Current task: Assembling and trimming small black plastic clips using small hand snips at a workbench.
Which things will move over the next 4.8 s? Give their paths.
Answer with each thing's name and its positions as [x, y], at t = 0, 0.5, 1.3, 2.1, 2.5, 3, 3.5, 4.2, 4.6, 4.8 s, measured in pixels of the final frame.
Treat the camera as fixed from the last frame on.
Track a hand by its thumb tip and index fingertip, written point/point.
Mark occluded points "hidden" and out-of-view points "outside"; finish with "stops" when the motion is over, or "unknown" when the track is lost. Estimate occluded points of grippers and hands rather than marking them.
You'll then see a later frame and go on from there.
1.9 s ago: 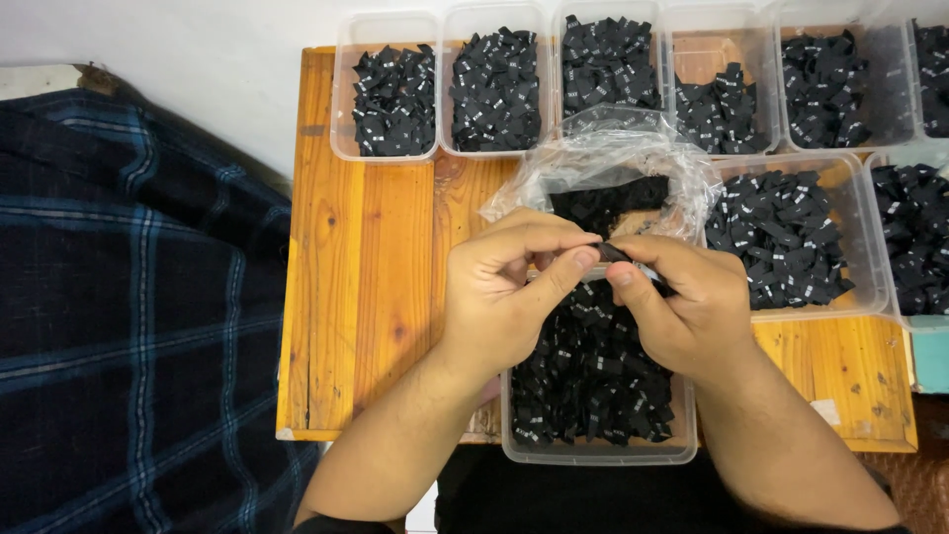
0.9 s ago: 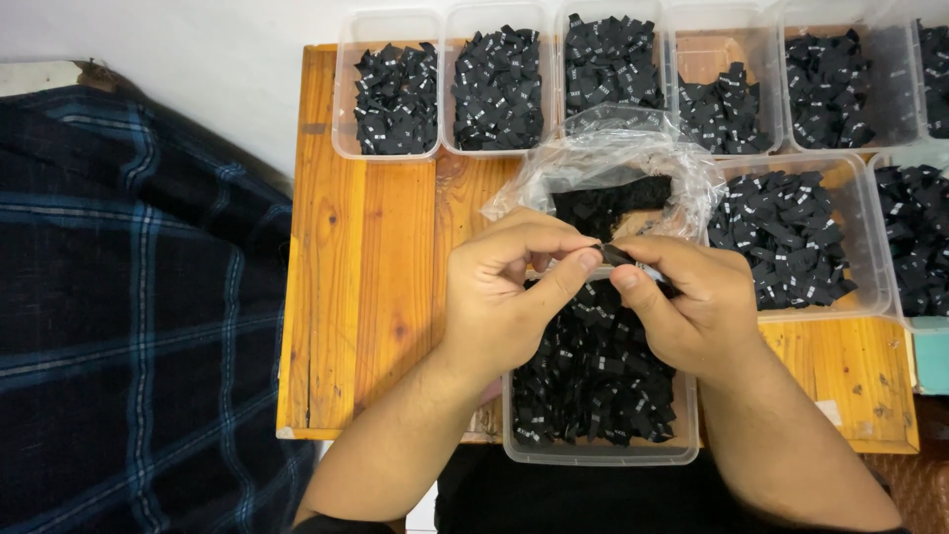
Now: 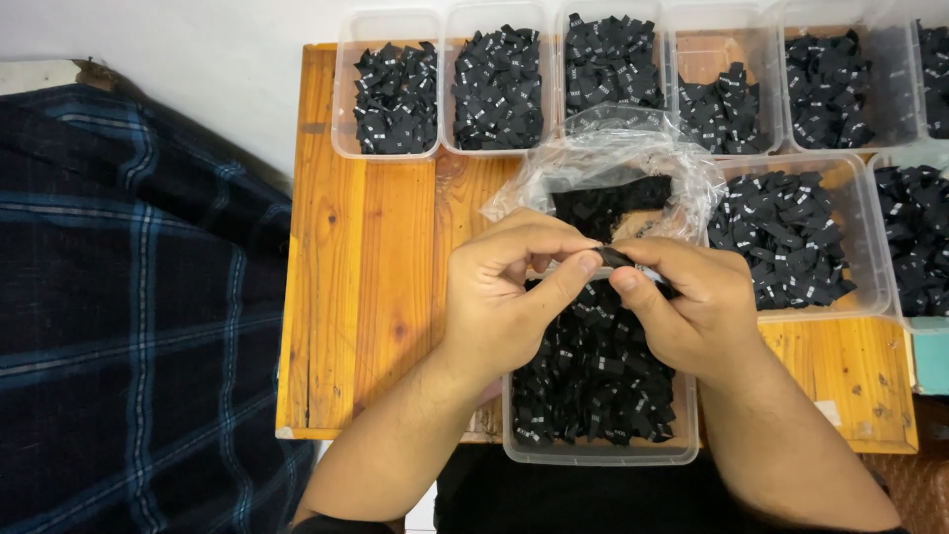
small black thread snips: [636, 267] [638, 269] [670, 249] [683, 234] [804, 200] outside outside outside [902, 185] [743, 282]
small black tag with white print: [598, 249] [598, 251] [602, 249] [607, 242] [714, 200] hidden hidden hidden hidden hidden
left hand: [592, 256]/[595, 251] [593, 253]/[595, 255] [613, 267]/[594, 229] [563, 210]/[570, 190] [556, 199]/[562, 182] [547, 195]/[553, 182] [562, 208]/[571, 194] [566, 209]/[574, 201] [584, 270]/[609, 277] [571, 300]/[595, 313]
right hand: [618, 274]/[608, 256] [618, 272]/[604, 257] [627, 256]/[616, 240] [634, 237]/[632, 235] [745, 198]/[741, 197] [927, 100]/[920, 115] [908, 107]/[898, 124] outside [856, 169]/[838, 157] [709, 286]/[694, 262]

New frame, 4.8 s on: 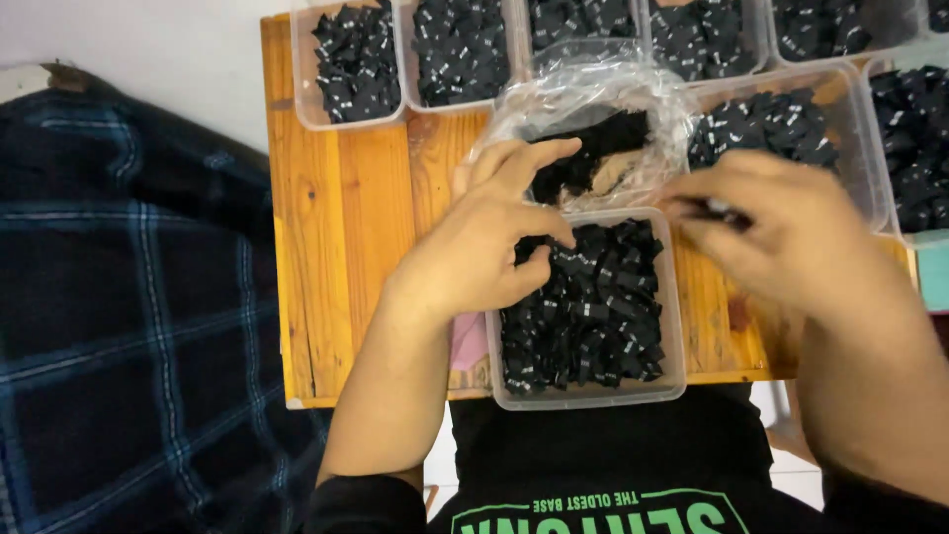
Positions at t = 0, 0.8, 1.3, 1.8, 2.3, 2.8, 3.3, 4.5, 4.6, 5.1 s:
small black thread snips: [719, 212] [663, 275] [629, 264] [651, 168] [663, 177] [674, 167] [665, 169] [649, 182] [651, 168] [600, 184]
small black tag with white print: hidden hidden [567, 253] [577, 157] [582, 175] [587, 173] [591, 166] [578, 188] [576, 187] [562, 167]
left hand: [543, 251]/[568, 262] [538, 275]/[543, 293] [554, 249]/[571, 245] [569, 170]/[569, 158] [571, 177]/[572, 168] [573, 179]/[579, 167] [588, 176]/[586, 150] [571, 193]/[576, 189] [571, 189]/[572, 182] [546, 164]/[548, 150]
right hand: [685, 220]/[668, 197] [617, 261]/[608, 248] [580, 270]/[578, 247] [589, 178]/[584, 168] [594, 181]/[593, 159] [604, 168]/[602, 157] [607, 165]/[599, 162] [590, 178]/[589, 178] [614, 165]/[594, 161] [597, 181]/[571, 196]

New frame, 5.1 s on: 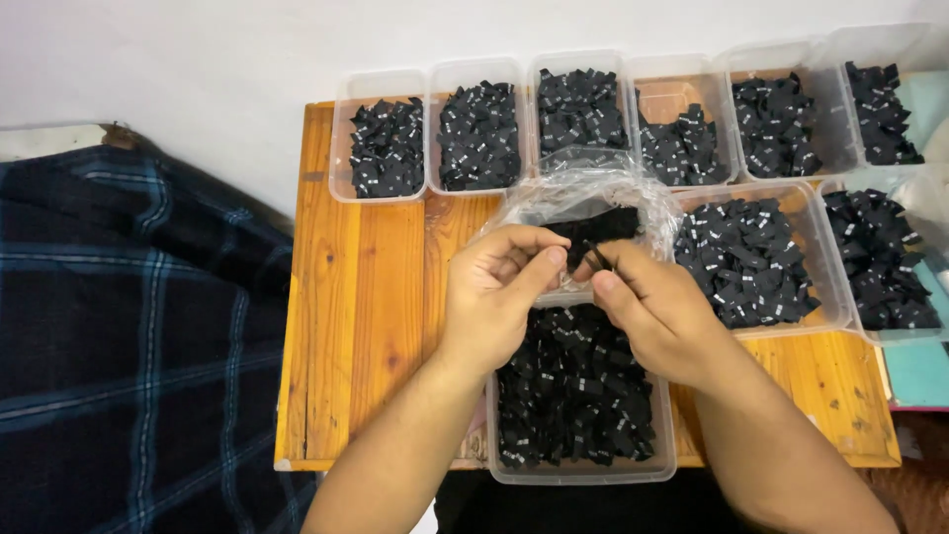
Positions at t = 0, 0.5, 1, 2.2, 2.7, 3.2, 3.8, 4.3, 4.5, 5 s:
small black thread snips: [605, 268] [585, 264] [589, 271] [584, 270] [584, 270] [584, 270] [583, 269] [582, 268] [582, 267] [643, 261]
left hand: [558, 248]/[561, 237] [561, 256]/[564, 246] [569, 259]/[568, 249] [570, 258]/[571, 251] [572, 258]/[573, 251] [575, 260]/[575, 248] [571, 262]/[574, 251] [571, 261]/[571, 250] [573, 259]/[572, 249] [577, 268]/[580, 232]
right hand: [602, 266]/[579, 277] [589, 271]/[578, 291] [592, 272]/[580, 303] [588, 272]/[575, 310] [590, 273]/[575, 311] [590, 275]/[575, 310] [589, 271]/[578, 312] [587, 270]/[580, 311] [588, 268]/[582, 313] [605, 262]/[601, 249]

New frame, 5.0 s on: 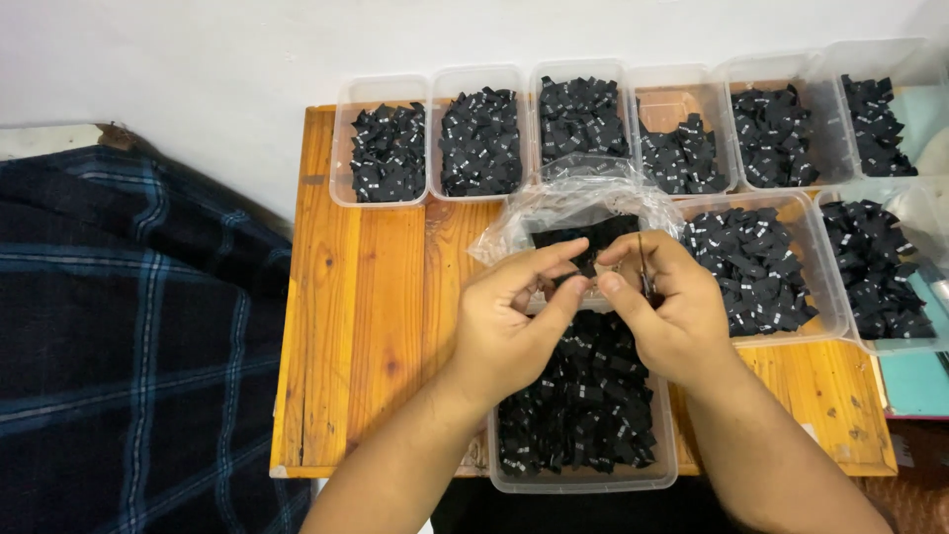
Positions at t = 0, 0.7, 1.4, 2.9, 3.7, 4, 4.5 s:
small black thread snips: [647, 273] [627, 290] [649, 276] [648, 272] [608, 278] [613, 295] [612, 295]
small black tag with white print: [583, 270] [578, 278] [592, 290] [591, 288] [580, 271] stops
left hand: [582, 279]/[585, 244] [577, 279]/[570, 236] [594, 299]/[587, 236] [600, 287]/[598, 275] [578, 280]/[573, 260] [574, 278]/[572, 265] [576, 281]/[573, 270]
right hand: [608, 273]/[604, 260] [585, 299]/[585, 292] [597, 287]/[592, 279] [615, 279]/[602, 283] [609, 288]/[601, 265] [600, 298]/[596, 278] [600, 298]/[595, 279]

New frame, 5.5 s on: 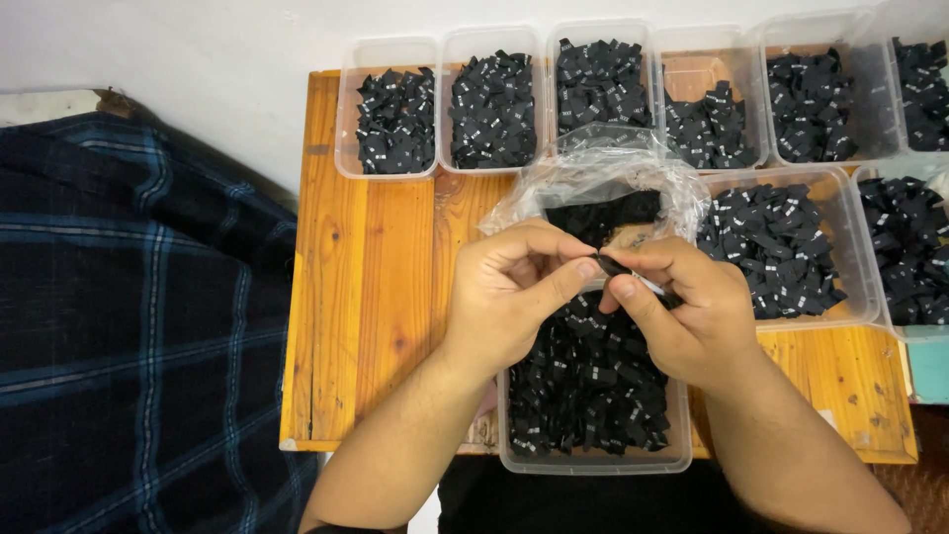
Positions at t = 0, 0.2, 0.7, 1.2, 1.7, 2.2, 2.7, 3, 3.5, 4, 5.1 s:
small black thread snips: [632, 276] [632, 276] [632, 277] [632, 277] [625, 267] [628, 274] [629, 275] [623, 266] [651, 276] [667, 263] [681, 232]
small black tag with white print: [596, 257] [597, 257] [597, 258] [597, 258] [597, 258] [595, 258] [597, 258] [597, 257] [590, 246] [609, 261] [615, 256]
left hand: [595, 265]/[591, 246] [601, 265]/[594, 248] [600, 266]/[592, 249] [602, 266]/[594, 249] [596, 263]/[591, 250] [597, 263]/[593, 248] [599, 263]/[595, 250] [598, 263]/[593, 250] [583, 249]/[589, 247] [607, 260]/[611, 257] [600, 272]/[600, 217]
right hand: [617, 275]/[611, 260] [617, 274]/[612, 259] [617, 274]/[612, 262] [615, 275]/[609, 262] [625, 270]/[617, 260] [619, 277]/[611, 261] [612, 275]/[607, 259] [622, 266]/[613, 256] [621, 267]/[618, 239] [624, 261]/[621, 250] [637, 241]/[634, 239]

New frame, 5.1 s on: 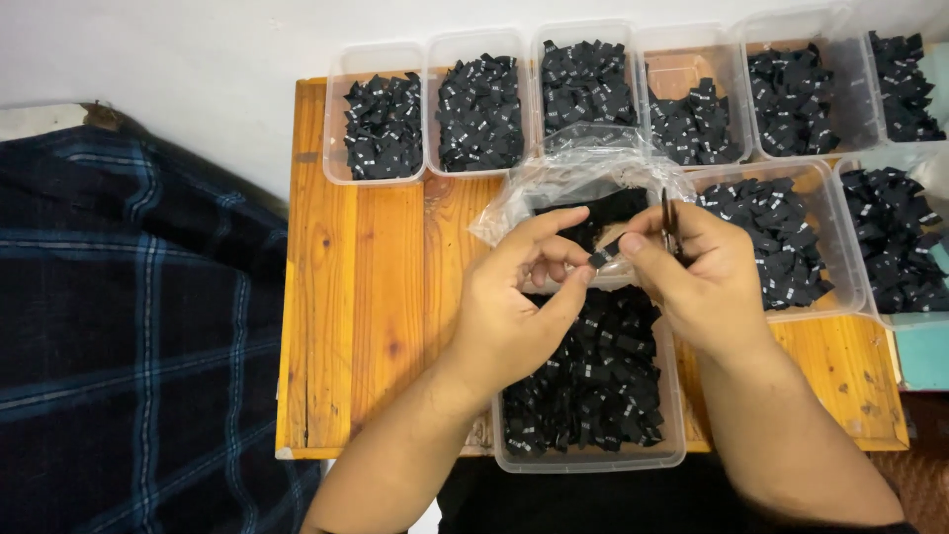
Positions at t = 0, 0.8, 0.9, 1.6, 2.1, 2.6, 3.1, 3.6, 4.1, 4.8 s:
small black thread snips: [669, 228] [936, 167] outside [941, 181] [837, 179] [763, 140] [749, 202] [646, 310] [652, 249] [651, 213]
small black tag with white print: [605, 254] [843, 160] [930, 126] [849, 153] [770, 154] hidden hidden hidden hidden hidden
left hand: [589, 270]/[587, 216] [549, 219]/[546, 176] [552, 221]/[549, 181] [562, 234]/[570, 219] [563, 233]/[583, 227] [570, 241]/[586, 234] [559, 301]/[573, 315] [571, 319]/[570, 330] [570, 259]/[577, 250] [557, 248]/[560, 214]
right hand: [626, 239]/[622, 237] [883, 149]/[883, 144] outside [888, 149]/[882, 154] [779, 164]/[791, 148] [735, 159]/[760, 88] [712, 186]/[694, 202] [626, 316]/[612, 291] [592, 266]/[598, 246] [601, 228]/[599, 228]

